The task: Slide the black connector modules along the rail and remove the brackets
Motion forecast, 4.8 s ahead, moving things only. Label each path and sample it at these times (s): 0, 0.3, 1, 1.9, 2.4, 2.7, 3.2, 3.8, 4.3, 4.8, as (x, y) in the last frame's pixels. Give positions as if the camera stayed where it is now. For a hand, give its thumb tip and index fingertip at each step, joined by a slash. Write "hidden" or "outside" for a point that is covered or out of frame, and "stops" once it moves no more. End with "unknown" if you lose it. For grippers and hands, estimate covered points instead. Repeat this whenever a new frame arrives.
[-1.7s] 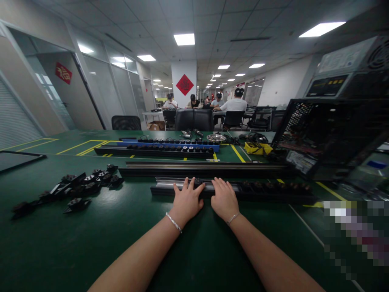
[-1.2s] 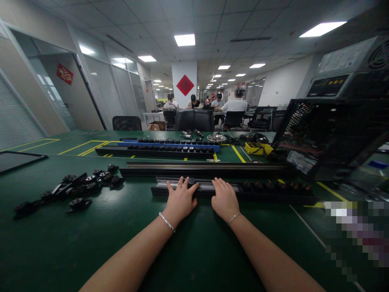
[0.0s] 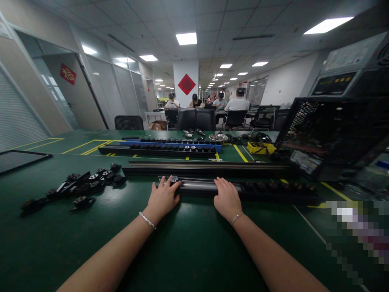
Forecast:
black connector module: (174, 179) (171, 179) (161, 179) (115, 193) (109, 191) (104, 189) stops
black connector module: (249, 187) (249, 187) (249, 187) (249, 187) (249, 187) (249, 187) (246, 186) (242, 186) (235, 185) (227, 185)
left hand: (178, 195)/(180, 182) (174, 195)/(177, 181) (165, 194)/(167, 181) (124, 196)/(122, 188) (128, 186)/(126, 179) (178, 187)/(179, 176) (189, 197)/(191, 184) stops

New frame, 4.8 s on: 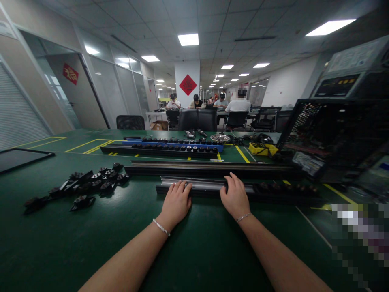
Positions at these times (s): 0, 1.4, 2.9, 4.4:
black connector module: (230, 186) (211, 185) (196, 183) (183, 181)
left hand: (190, 197)/(192, 185) (188, 197)/(190, 183) (198, 201)/(202, 183) (190, 197)/(189, 181)
right hand: (226, 186)/(225, 177) (221, 197)/(216, 193) (213, 201)/(203, 182) (218, 197)/(213, 183)

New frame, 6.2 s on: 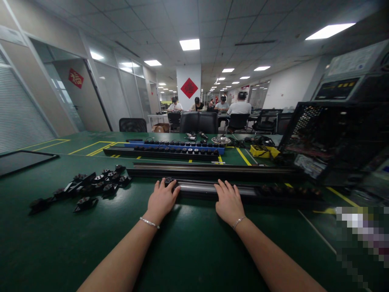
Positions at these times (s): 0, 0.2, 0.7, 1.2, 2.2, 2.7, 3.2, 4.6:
black connector module: (170, 182) (168, 182) (162, 181) (140, 182) (119, 184) stops
black connector module: (265, 190) (265, 190) (265, 190) (265, 190) (265, 190) (264, 189) (262, 189) (245, 187)
left hand: (180, 189)/(178, 183) (178, 188)/(176, 182) (170, 183)/(169, 181) (149, 181)/(148, 181) (152, 178)/(148, 171) (190, 199)/(191, 186) (188, 198)/(189, 186) (186, 198)/(189, 187)
right hand: (221, 200)/(214, 185) (220, 200)/(214, 185) (220, 200)/(215, 185) (221, 200)/(215, 185) (220, 200)/(214, 186) (247, 185)/(249, 175) (254, 186)/(258, 180) (247, 189)/(245, 176)

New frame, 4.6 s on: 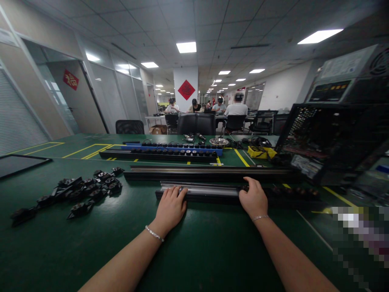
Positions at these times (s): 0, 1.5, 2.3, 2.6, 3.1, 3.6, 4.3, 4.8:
black connector module: (244, 189) (222, 190) (208, 188) (204, 189) (203, 188) (200, 187) (192, 187) (182, 185)
left hand: (185, 201)/(188, 190) (184, 201)/(188, 190) (186, 204)/(192, 190) (204, 214)/(208, 195) (212, 208)/(209, 187) (206, 205)/(207, 188) (199, 203)/(199, 186) (188, 201)/(189, 186)
right hand: (246, 190)/(244, 178) (229, 194)/(225, 184) (224, 201)/(213, 192) (221, 203)/(208, 193) (219, 208)/(205, 187) (219, 204)/(212, 187) stops

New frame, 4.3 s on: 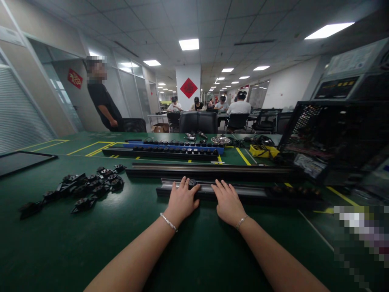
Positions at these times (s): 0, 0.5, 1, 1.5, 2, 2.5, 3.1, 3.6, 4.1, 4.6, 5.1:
black connector module: (192, 184) (182, 183) (173, 181) (167, 181) (156, 182) (123, 189) stops
black connector module: (278, 189) (278, 189) (278, 189) (278, 189) (278, 189) (278, 189) (278, 189) (278, 189) (276, 191) (268, 190) (254, 191)
left hand: (199, 200)/(200, 184) (188, 199)/(190, 184) (178, 198)/(180, 183) (176, 194)/(173, 183) (163, 189)/(161, 182) (135, 189)/(131, 185) (162, 184)/(161, 174) (194, 193)/(191, 182) stops
right hand: (219, 203)/(212, 186) (220, 203)/(212, 186) (220, 202)/(211, 185) (219, 203)/(212, 185) (219, 203)/(212, 185) (220, 203)/(212, 185) (220, 204)/(212, 186) (240, 185)/(239, 176) (267, 187)/(272, 185) (258, 183)/(262, 182) (264, 185)/(258, 183)

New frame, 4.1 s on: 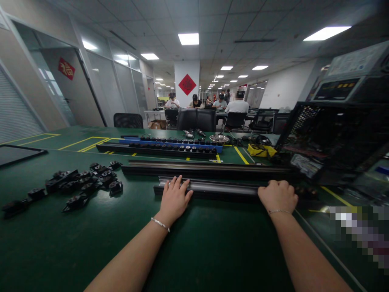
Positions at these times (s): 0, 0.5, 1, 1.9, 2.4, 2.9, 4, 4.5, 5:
black connector module: (274, 190) (267, 189) (253, 190) (241, 189) (234, 188) (226, 187) (213, 185) (206, 184) (201, 184)
right hand: (265, 186)/(270, 184) (257, 182)/(260, 181) (262, 184)/(256, 182) (251, 185)/(244, 182) (244, 186)/(236, 183) (237, 186)/(229, 183) (226, 194)/(217, 183) (219, 198)/(214, 191) (213, 200)/(205, 191)

